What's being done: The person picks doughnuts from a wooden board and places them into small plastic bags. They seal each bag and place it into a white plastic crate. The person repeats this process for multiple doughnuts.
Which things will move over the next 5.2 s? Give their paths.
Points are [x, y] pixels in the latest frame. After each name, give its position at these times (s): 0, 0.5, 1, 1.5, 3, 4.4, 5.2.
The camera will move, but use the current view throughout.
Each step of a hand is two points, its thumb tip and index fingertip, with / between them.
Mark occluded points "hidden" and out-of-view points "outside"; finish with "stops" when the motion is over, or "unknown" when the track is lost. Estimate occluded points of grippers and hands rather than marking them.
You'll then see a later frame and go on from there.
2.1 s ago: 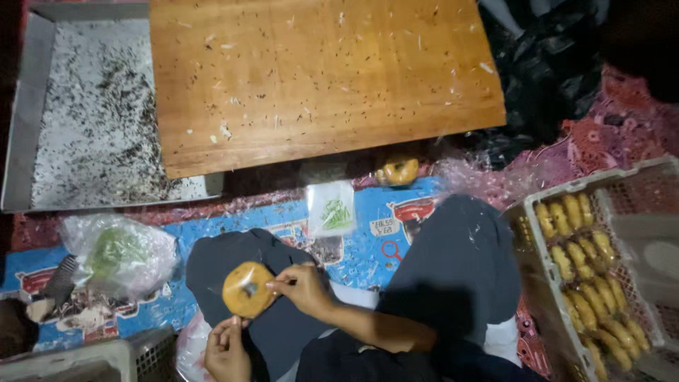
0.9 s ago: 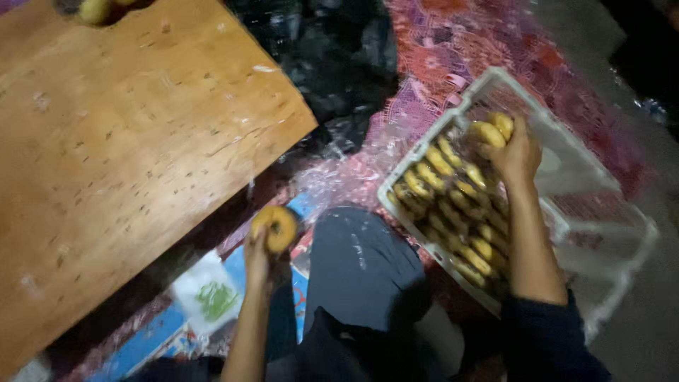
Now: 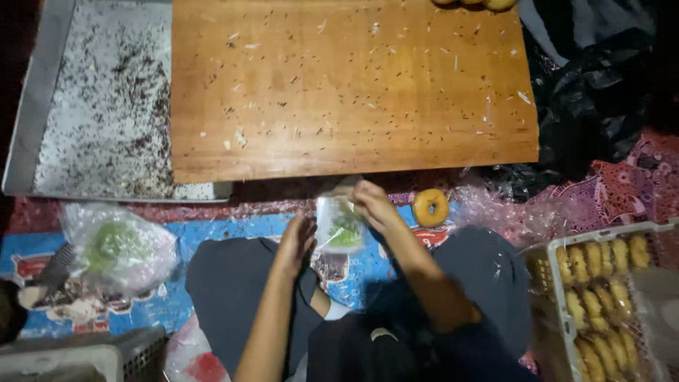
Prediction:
doughnut with chocolate and white topping: hidden outside outside outside [423, 100] [390, 340] [257, 284]
small clear bag with green print: [342, 224] [352, 244] [355, 269] [381, 270] [348, 129] [385, 332] [259, 285]
left hand: [303, 213]/[312, 210] [335, 210]/[353, 214] [354, 228]/[355, 224] [356, 211]/[360, 214] [333, 116]/[351, 108] [374, 332]/[389, 323] [236, 312]/[237, 310]
right hand: [346, 201]/[347, 198] [366, 249]/[370, 226] [363, 242]/[359, 228] [397, 221]/[383, 225] [425, 140]/[473, 65] [461, 268]/[465, 238] [285, 277]/[286, 278]

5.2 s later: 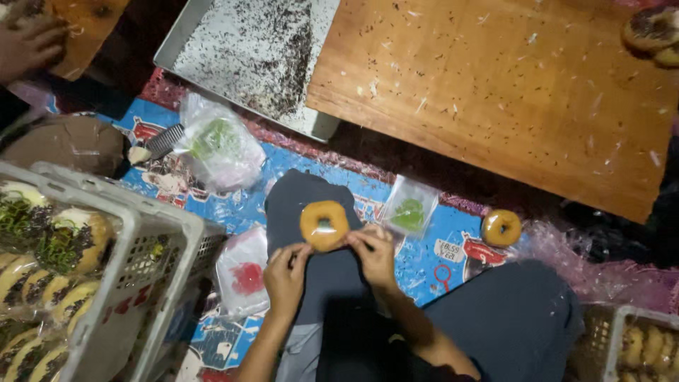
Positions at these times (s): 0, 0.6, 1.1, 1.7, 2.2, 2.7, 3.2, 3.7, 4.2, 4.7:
doughnut with chocolate and white topping: [325, 225] [484, 199] stops
doughnut with chocolate and white topping: [649, 30] hidden hidden outside [551, 134] [501, 198] [486, 284] [420, 249] [360, 218] [343, 242]
small clear bag with green print: [325, 227] [484, 201] [490, 200] stops
small clear bag with green print: hidden hidden [408, 195] [374, 130] [460, 104] [490, 186] [484, 276] [422, 247] [361, 219] [344, 243]
left hand: [304, 242]/[304, 241] [389, 217]/[386, 188] [388, 204]/[380, 163] [334, 136]/[350, 138] [433, 103]/[450, 108] [482, 188]/[468, 171] [472, 244]/[480, 239] [472, 324]/[481, 321] [331, 228]/[333, 227] [328, 258]/[319, 240]
right hand: [354, 228]/[353, 229] [487, 199]/[505, 193] [394, 199]/[399, 196] [596, 16]/outside [537, 162]/[632, 99] [491, 235]/[599, 201] [519, 253]/[515, 239] [491, 303]/[493, 262] [381, 215]/[373, 212] [367, 234]/[367, 223]

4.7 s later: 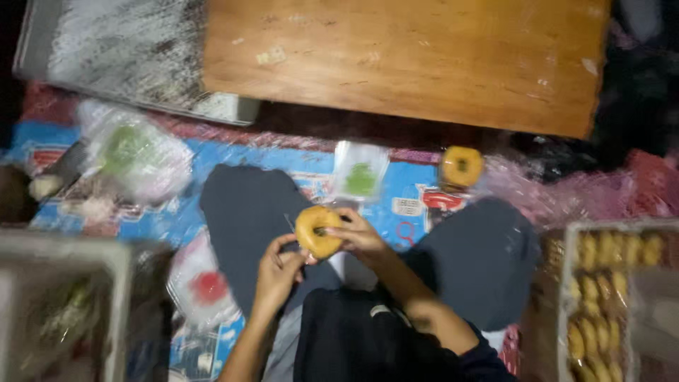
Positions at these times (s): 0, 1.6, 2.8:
doughnut with chocolate and white topping: [318, 230] [503, 162] hidden
doughnut with chocolate and white topping: outside outside [463, 197]
small clear bag with green print: [318, 232] [503, 162] hidden
small clear bag with green print: hidden [351, 161] [450, 180]
left hand: [305, 249]/[295, 231] [332, 134]/[352, 141] [446, 181]/[452, 170]
right hand: [346, 218]/[346, 206] [558, 21]/outside [461, 231]/[567, 189]

